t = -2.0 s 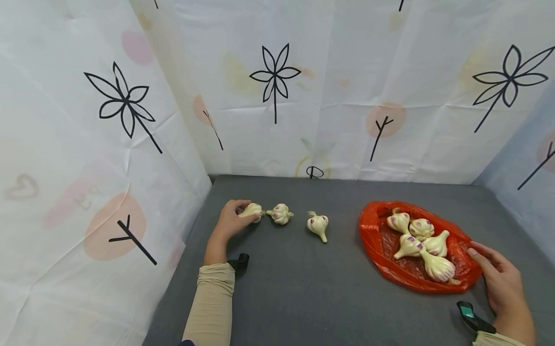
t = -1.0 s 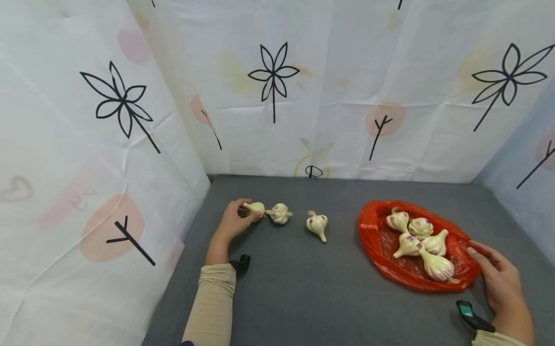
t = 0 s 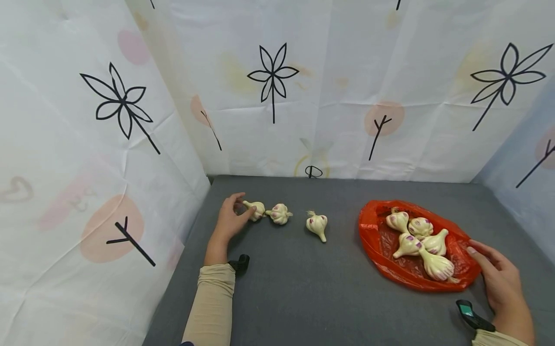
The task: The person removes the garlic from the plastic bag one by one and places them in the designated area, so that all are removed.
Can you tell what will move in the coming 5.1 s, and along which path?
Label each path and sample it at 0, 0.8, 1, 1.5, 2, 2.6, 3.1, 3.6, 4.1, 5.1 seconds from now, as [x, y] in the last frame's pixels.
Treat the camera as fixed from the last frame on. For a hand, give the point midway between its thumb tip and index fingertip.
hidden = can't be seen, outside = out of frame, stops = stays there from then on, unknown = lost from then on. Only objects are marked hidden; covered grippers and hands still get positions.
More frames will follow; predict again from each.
left hand: [248, 202] [260, 193] [272, 193] [308, 196] [341, 202] [376, 213] [395, 230] [408, 244] [407, 247] [403, 252]

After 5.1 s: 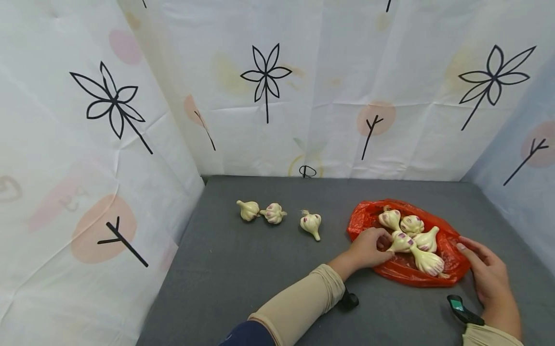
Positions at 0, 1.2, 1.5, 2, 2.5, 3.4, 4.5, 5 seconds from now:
garlic bulb: [401, 242] [400, 239] [400, 237] [396, 238] [392, 227] [340, 217] [330, 221] [324, 227]
left hand: [395, 250] [392, 249] [392, 245] [392, 233] [386, 223] [336, 212] [328, 217] [328, 219]

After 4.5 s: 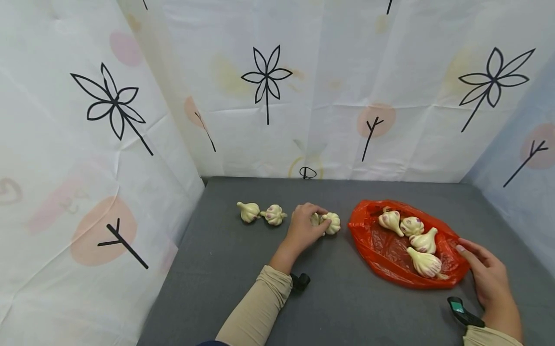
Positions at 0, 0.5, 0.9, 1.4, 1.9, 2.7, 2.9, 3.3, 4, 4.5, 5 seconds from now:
garlic bulb: [330, 223] [325, 228] [324, 237] [329, 255] stops
left hand: [329, 218] [328, 220] [329, 220] [334, 220] [340, 222] [375, 233] [384, 237] [396, 243] [410, 251] [415, 256] [413, 257]

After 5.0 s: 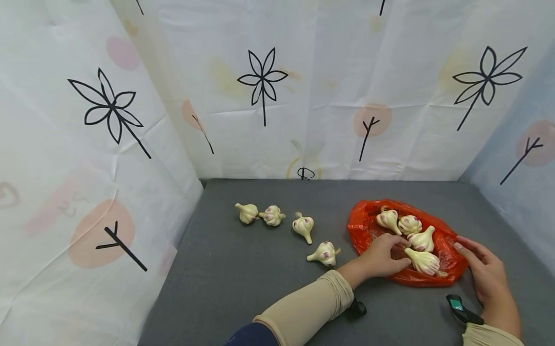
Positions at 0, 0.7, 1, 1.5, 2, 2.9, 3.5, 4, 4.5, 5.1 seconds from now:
garlic bulb: [425, 262] [424, 263] [423, 262] [413, 255] [406, 244] [379, 229] [347, 222] [316, 216] [290, 215] [270, 216]
left hand: [412, 256] [409, 258] [410, 256] [406, 246] [397, 235] [369, 223] [336, 217] [305, 211] [277, 211] [256, 212]

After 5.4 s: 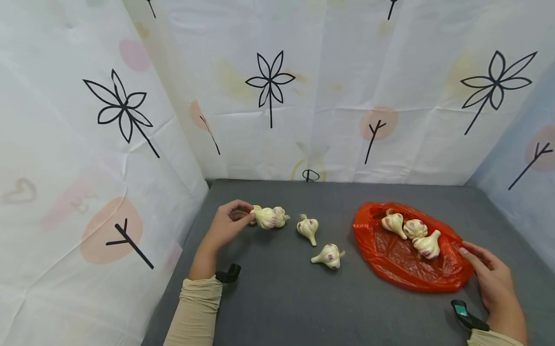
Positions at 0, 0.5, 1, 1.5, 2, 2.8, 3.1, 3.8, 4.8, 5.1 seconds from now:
garlic bulb: [266, 218] [259, 225] [253, 228] stops
left hand: [253, 214] [245, 219] [239, 221] [237, 221] [236, 216] [253, 208] [264, 205] [299, 197] [350, 183] [372, 171]

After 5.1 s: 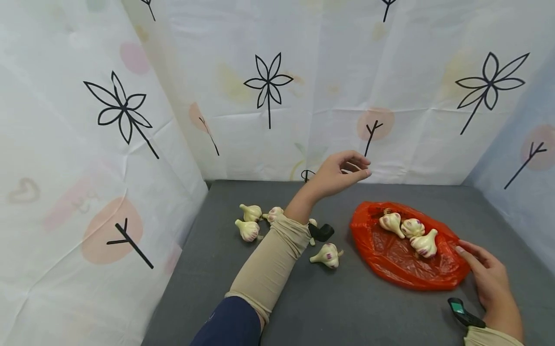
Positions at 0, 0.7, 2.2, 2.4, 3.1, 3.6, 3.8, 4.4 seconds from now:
garlic bulb: [390, 222] [390, 222] [392, 222] [392, 222] [394, 224] [402, 222] [405, 220] [386, 213]
left hand: [369, 171] [387, 193] [389, 222] [390, 223] [392, 223] [400, 220] [403, 219] [384, 211]

